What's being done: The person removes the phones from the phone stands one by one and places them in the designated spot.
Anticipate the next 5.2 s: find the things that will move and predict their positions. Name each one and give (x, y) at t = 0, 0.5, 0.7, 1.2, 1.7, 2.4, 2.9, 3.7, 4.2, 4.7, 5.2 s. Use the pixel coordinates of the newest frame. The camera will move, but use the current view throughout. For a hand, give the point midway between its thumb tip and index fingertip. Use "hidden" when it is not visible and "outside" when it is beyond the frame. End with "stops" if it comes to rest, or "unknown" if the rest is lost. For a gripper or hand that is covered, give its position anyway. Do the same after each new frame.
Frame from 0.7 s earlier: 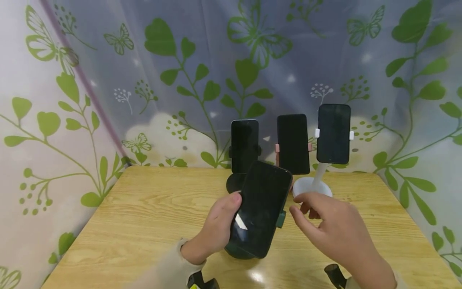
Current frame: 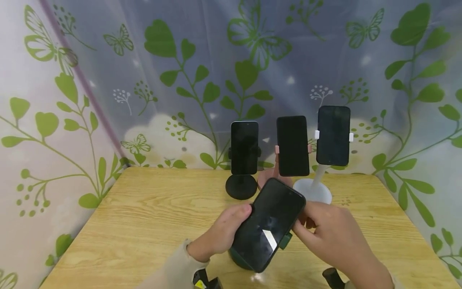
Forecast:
dark green phone stand: (250, 246) (256, 244) (255, 245) (254, 244) (254, 244) (246, 235) stops
black smartphone: (268, 225) (263, 217) (263, 218) (264, 218) (265, 219) (268, 214) stops
left hand: (255, 210) (248, 199) (245, 199) (246, 203) (246, 206) (245, 215) stops
right hand: (294, 218) (291, 215) (288, 224) (280, 231) (283, 229) (283, 215) (285, 219) stops

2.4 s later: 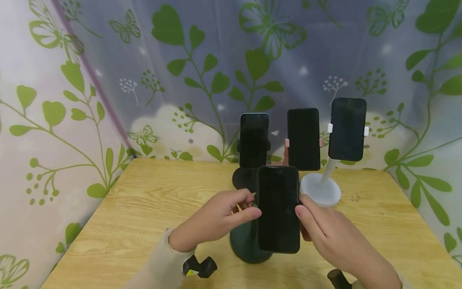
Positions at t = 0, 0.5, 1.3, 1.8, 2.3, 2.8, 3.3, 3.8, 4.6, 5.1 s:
right hand: (294, 211) (296, 215) (295, 215) (295, 218) (295, 215) (295, 215) (297, 192) (267, 175) (258, 182) (262, 183)

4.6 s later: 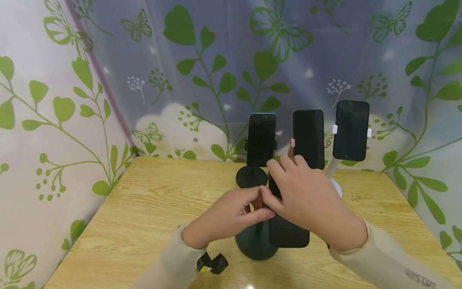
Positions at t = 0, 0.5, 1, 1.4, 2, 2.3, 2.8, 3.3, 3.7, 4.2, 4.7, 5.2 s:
dark green phone stand: (261, 229) (262, 229) (264, 229) (260, 232) (259, 232) (259, 232) (259, 231) (258, 232) (257, 234) (256, 234) stops
black smartphone: (288, 207) (289, 207) (289, 207) (287, 210) (286, 210) (287, 210) (288, 211) (288, 212) (288, 215) stops
left hand: (271, 208) (268, 208) (269, 209) (266, 212) (264, 213) (261, 213) (261, 212) (263, 214) (265, 215) (260, 214) stops

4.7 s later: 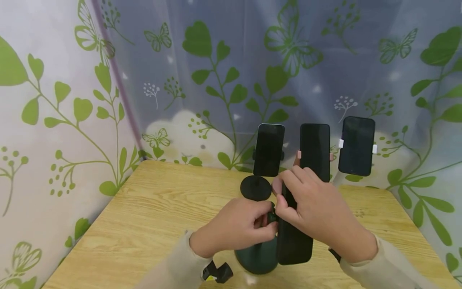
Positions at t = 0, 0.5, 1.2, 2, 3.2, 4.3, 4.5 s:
dark green phone stand: (263, 243) (262, 244) (263, 244) (264, 242) (270, 235) stops
black smartphone: (295, 224) (294, 224) (295, 225) (295, 227) (361, 254) (364, 259) (363, 259)
right hand: (280, 191) (279, 191) (278, 190) (275, 192) (361, 232) (358, 231) (355, 230)

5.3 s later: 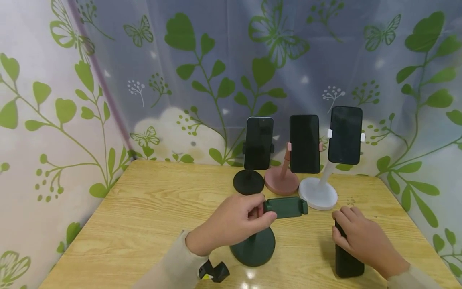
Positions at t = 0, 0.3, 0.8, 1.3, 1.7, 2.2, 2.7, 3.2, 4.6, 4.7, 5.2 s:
black smartphone: (348, 248) (344, 245) (341, 244) (337, 243) (335, 244) (333, 245) (334, 246) (334, 246) (332, 236) stops
left hand: (264, 215) (264, 214) (265, 215) (264, 215) (264, 215) (265, 215) (264, 215) (264, 215) (268, 212) (268, 213) (275, 208)
right hand: (328, 220) (323, 218) (316, 215) (308, 217) (306, 220) (305, 221) (304, 222) (305, 219) (321, 181) stops

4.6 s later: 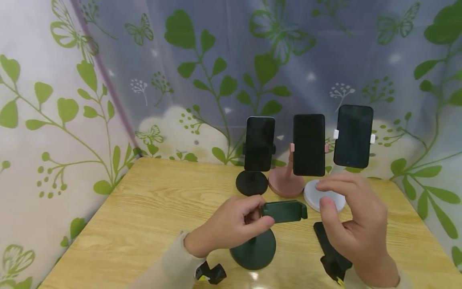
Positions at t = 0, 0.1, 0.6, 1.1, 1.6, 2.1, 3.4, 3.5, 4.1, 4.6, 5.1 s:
dark green phone stand: (259, 233) (259, 233) (261, 235) (233, 216) (190, 172) (187, 163) (196, 162) stops
left hand: (266, 217) (265, 217) (273, 213) (227, 177) (180, 142) (182, 142) (180, 140) (183, 141) (225, 166) (233, 173) (235, 174)
right hand: (320, 187) (319, 188) (320, 186) (316, 186) (318, 185) (313, 184) (303, 182) (303, 180) (304, 173) (299, 176) (298, 176)

